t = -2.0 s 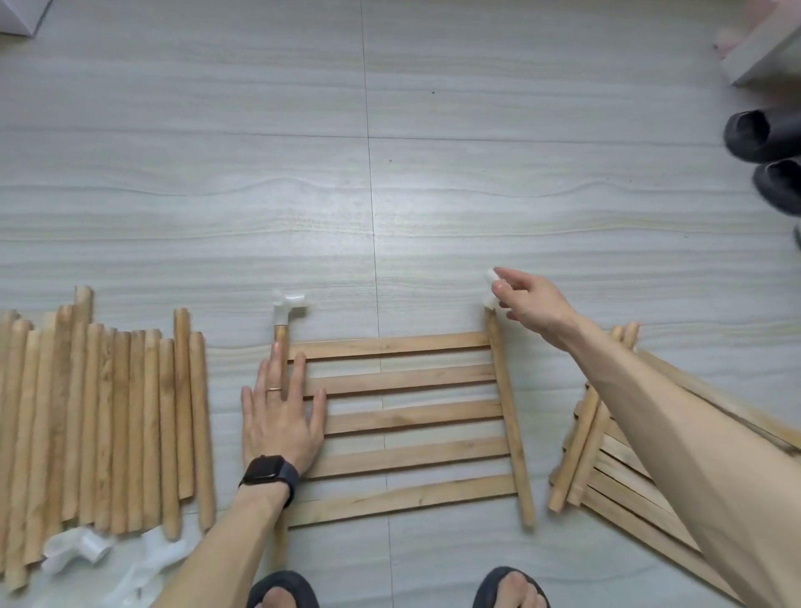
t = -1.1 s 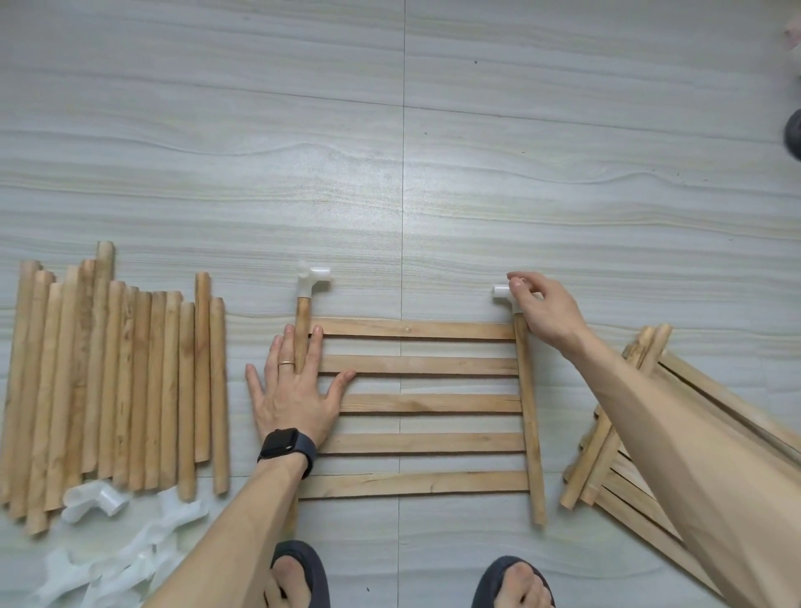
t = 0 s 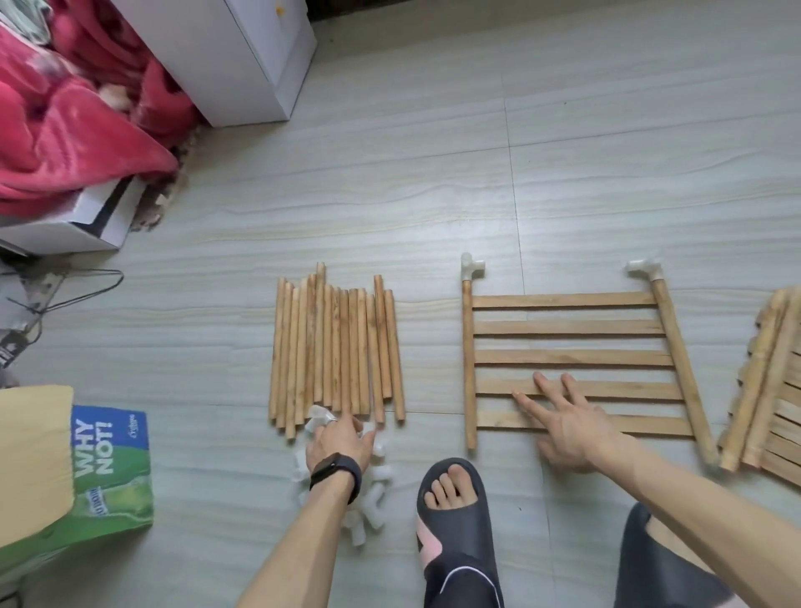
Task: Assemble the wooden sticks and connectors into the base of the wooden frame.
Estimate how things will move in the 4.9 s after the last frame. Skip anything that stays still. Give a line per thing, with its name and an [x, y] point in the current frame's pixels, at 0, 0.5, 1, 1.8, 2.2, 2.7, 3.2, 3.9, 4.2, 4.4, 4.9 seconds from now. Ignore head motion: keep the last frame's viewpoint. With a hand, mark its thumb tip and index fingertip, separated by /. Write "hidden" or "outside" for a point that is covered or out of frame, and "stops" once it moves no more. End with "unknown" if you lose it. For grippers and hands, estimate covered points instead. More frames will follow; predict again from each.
slatted wooden panel: [573, 359] [573, 359] [573, 359] [573, 359] [573, 359] [573, 359] [573, 359] [571, 298] stops
white plastic connector: [648, 268] [648, 268] [648, 268] [648, 268] [648, 268] [648, 268] [648, 268] [656, 234] [660, 223] stops
white plastic connector: [370, 432] [406, 393] [458, 371] [486, 370] [468, 375] [465, 383] [466, 377] [469, 381] [468, 384] [468, 372] [467, 363]
left hand: [371, 427]/[359, 426] [405, 384]/[398, 385] [442, 382]/[440, 375] [500, 397]/[488, 370] [470, 378]/[459, 379] [465, 386]/[452, 382] [461, 371]/[453, 374] [449, 360]/[445, 362] [481, 399]/[454, 407] [466, 391]/[451, 391] [454, 381]/[441, 377]
right hand: [537, 437]/[515, 386] [535, 403]/[509, 366] [538, 362]/[517, 328] [533, 359]/[518, 325] [531, 358]/[518, 325] [531, 359]/[520, 325] [533, 359]/[518, 326] [535, 356]/[511, 335] stops

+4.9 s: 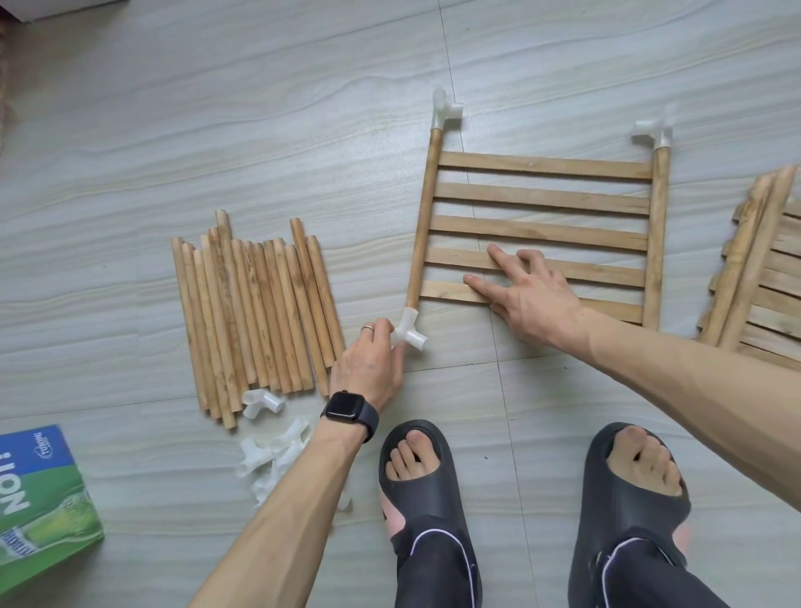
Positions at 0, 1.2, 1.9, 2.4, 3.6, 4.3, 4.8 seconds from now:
slatted wooden panel: [538, 233] [538, 233] [538, 233] [538, 233] [538, 233] [538, 233] [514, 216]
white plastic connector: [656, 130] [656, 130] [656, 130] [656, 130] [656, 130] [656, 130] [640, 94]
white plastic connector: [408, 331] [412, 331] [419, 345] [419, 345] [419, 345] [419, 345] [413, 329]
white plastic connector: [262, 402] [262, 402] [367, 355] [472, 307] [617, 340] [617, 336] [639, 339]
left hand: [402, 340]/[387, 336] [409, 335]/[399, 323] [282, 391]/[274, 382] [465, 279]/[444, 295] [471, 313]/[476, 272] [607, 345]/[594, 329] [508, 310]/[511, 265]
right hand: [488, 296]/[465, 272] [505, 293]/[465, 273] [519, 305]/[464, 279] [459, 331]/[479, 273] [627, 318]/[606, 343] [619, 320]/[586, 330] [639, 334]/[626, 338]

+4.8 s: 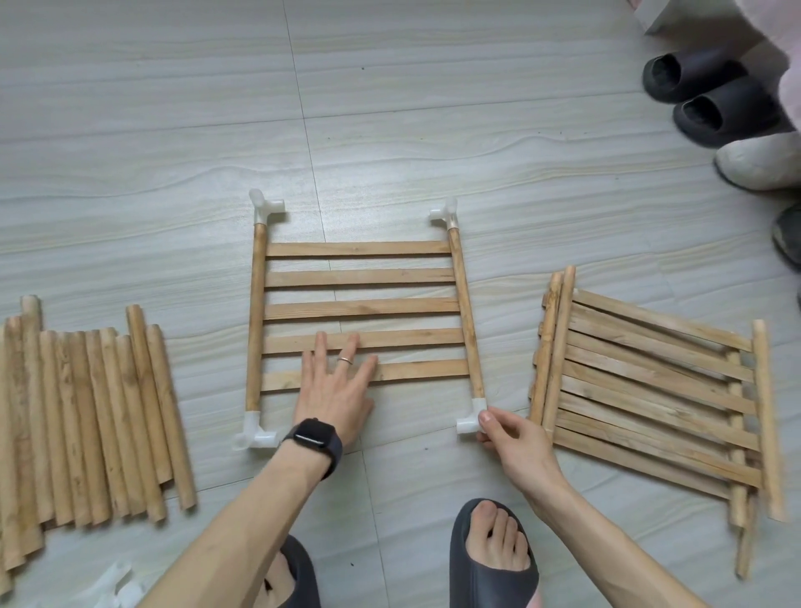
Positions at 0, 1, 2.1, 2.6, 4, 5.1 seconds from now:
slatted wooden panel: [362, 308] [364, 314] [367, 327] [376, 327] [376, 327] [364, 320]
white plastic connector: [254, 434] [256, 444] [263, 466] [276, 469] hidden hidden
white plastic connector: [474, 420] [479, 408] [484, 417] [490, 421] [490, 421] [484, 404]
left hand: [371, 394]/[373, 348] [353, 407]/[374, 360] [355, 423]/[379, 372] [272, 367]/[274, 338] [291, 468]/[273, 422] [327, 442]/[311, 410]
right hand: [481, 411]/[470, 416] [492, 394]/[485, 425] [485, 399]/[499, 405] [340, 419]/[342, 358] [401, 411]/[397, 426] [419, 434]/[427, 467]

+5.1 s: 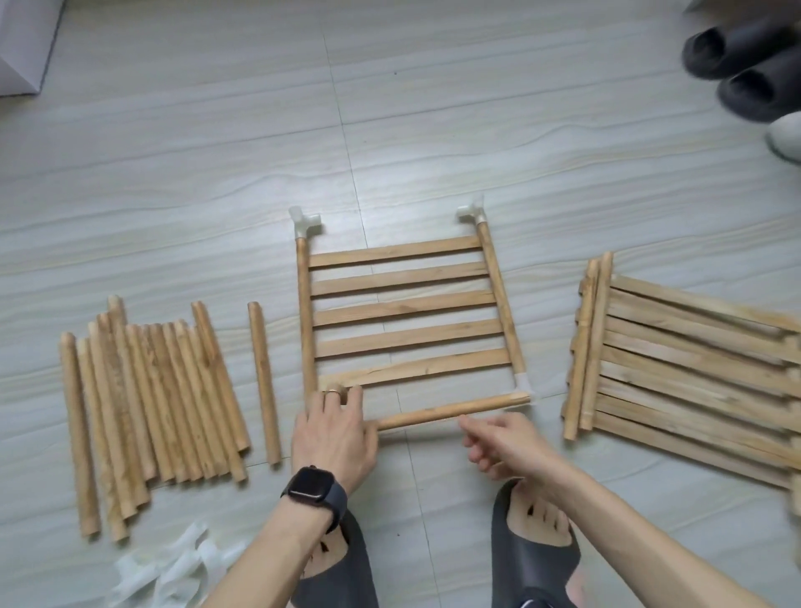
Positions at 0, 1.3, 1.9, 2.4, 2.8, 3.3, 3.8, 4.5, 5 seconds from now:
slatted wooden panel: [404, 308] [402, 284] [392, 273] [393, 272] [394, 269] [397, 270] [390, 272] [393, 266] [397, 257]
white plastic connector: [473, 211] [475, 193] [460, 176] [461, 177] [465, 176] [473, 180] [468, 181] [470, 167] [472, 145]
white plastic connector: hidden [316, 396] [315, 388] [317, 389] [309, 378] [309, 375] [303, 378] [308, 374] [307, 365]
white plastic connector: [522, 386] [515, 361] [533, 353] [533, 347] [524, 352] [515, 364] [514, 371] [520, 363] [522, 361]
round wooden stick: [432, 412] [426, 369] [423, 371] [424, 371] [415, 369] [412, 372] stops
left hand: [374, 419]/[359, 391] [427, 378]/[410, 385] [427, 375]/[405, 378] [430, 375]/[405, 381] [425, 371]/[400, 376] [419, 350]/[409, 333] [400, 323]/[408, 315] [407, 319]/[416, 308] [408, 320]/[418, 309]
right hand: [459, 413]/[468, 444] [514, 351]/[515, 365] [532, 332]/[538, 342] [523, 323]/[522, 337] [515, 336]/[508, 352] [517, 337]/[503, 351] [514, 350]/[488, 352] [517, 341]/[502, 338] [520, 334]/[502, 328]

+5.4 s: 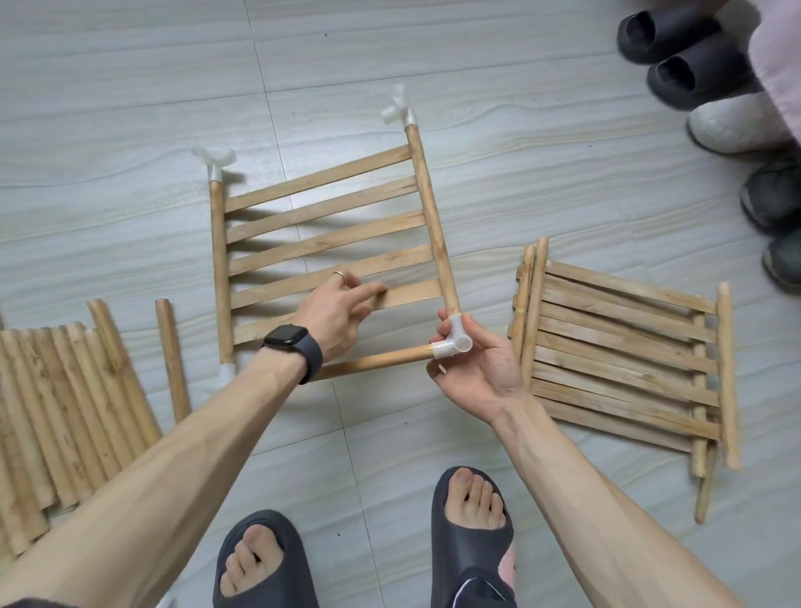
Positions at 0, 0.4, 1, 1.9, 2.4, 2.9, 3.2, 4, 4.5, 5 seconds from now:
slatted wooden panel: [328, 242] [340, 262] [316, 257] [325, 264] [336, 264] [353, 265] [366, 280] [351, 272] [346, 273] [347, 239]
white plastic connector: [399, 109] [414, 153] [386, 159] [404, 162] [404, 163] [400, 157] [406, 166] [406, 169] [378, 156] [274, 136]
white plastic connector: [227, 375] hidden hidden hidden hidden [312, 410] [339, 431] [311, 414] [321, 416] [379, 359]
white plastic connector: [454, 340] [472, 351] hidden hidden [468, 329] [499, 306] [507, 312] [491, 327] [482, 292] [442, 163]
round wooden stick: [342, 367] [365, 379] [334, 375] [342, 372] [365, 368] [416, 359] [428, 374] [406, 372] [409, 354] [439, 236]
left hand: [366, 304]/[383, 286] [348, 395]/[313, 315] [307, 383]/[288, 310] [237, 390]/[245, 322] [262, 389]/[261, 330] [270, 302]/[278, 324] [310, 319]/[317, 353] [288, 299]/[296, 331] [288, 326]/[295, 354] [174, 282]/[162, 276]
right hand: [451, 318]/[433, 315] [476, 316]/[456, 334] [425, 346]/[406, 288] [449, 340]/[429, 314] [404, 365]/[391, 309] [404, 381]/[365, 323] [340, 457]/[330, 360] [334, 415]/[332, 374] [349, 421]/[334, 382] [439, 317]/[385, 308]

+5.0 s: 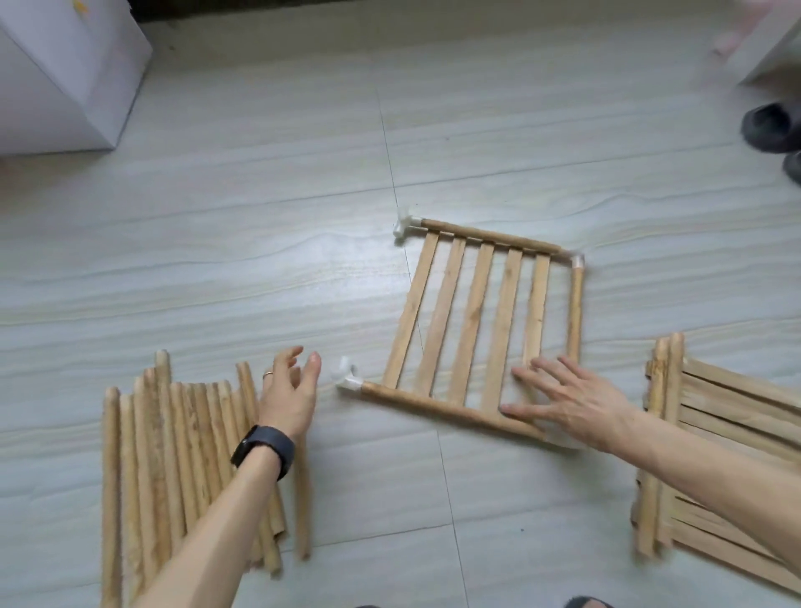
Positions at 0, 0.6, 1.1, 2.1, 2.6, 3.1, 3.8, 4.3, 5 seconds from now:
slatted wooden panel: [473, 326] [476, 321] [467, 359] [467, 368] [467, 368] [477, 359] [480, 360] [460, 358] [455, 349]
white plastic connector: [404, 226] [380, 240] [375, 482] [389, 482] [388, 480] [387, 478] [384, 478] [375, 468] [364, 455]
white plastic connector: [518, 463] [598, 397] [539, 262] [526, 273] [526, 273] [542, 267] [546, 267] [535, 264] [529, 253]
white plastic connector: [577, 259] [549, 230] [362, 279] [354, 285] [354, 285] [368, 281] [372, 282] [361, 278] [358, 272]
round wooden stick: [574, 332] [575, 311] [451, 267] [444, 277] [444, 277] [456, 271] [461, 273] [447, 269] [441, 261]
round wooden stick: [111, 499] [111, 499] [111, 499] [107, 499] [478, 457] [545, 485] [540, 488] [504, 473] [500, 455]
left hand: [315, 355]/[301, 347] [395, 423]/[370, 406] [369, 407]/[355, 376] [113, 557]/[108, 549] [380, 495]/[385, 473] [389, 471]/[376, 469] [388, 469]/[376, 466] [417, 475]/[408, 432] [446, 467]/[434, 459]
right hand: [560, 411]/[500, 395] [423, 423]/[440, 414] [581, 416]/[553, 390] [439, 495]/[411, 437] [455, 431]/[450, 456] [546, 467]/[533, 480] [511, 461]/[502, 480] [505, 510]/[503, 515] [588, 435]/[582, 442]

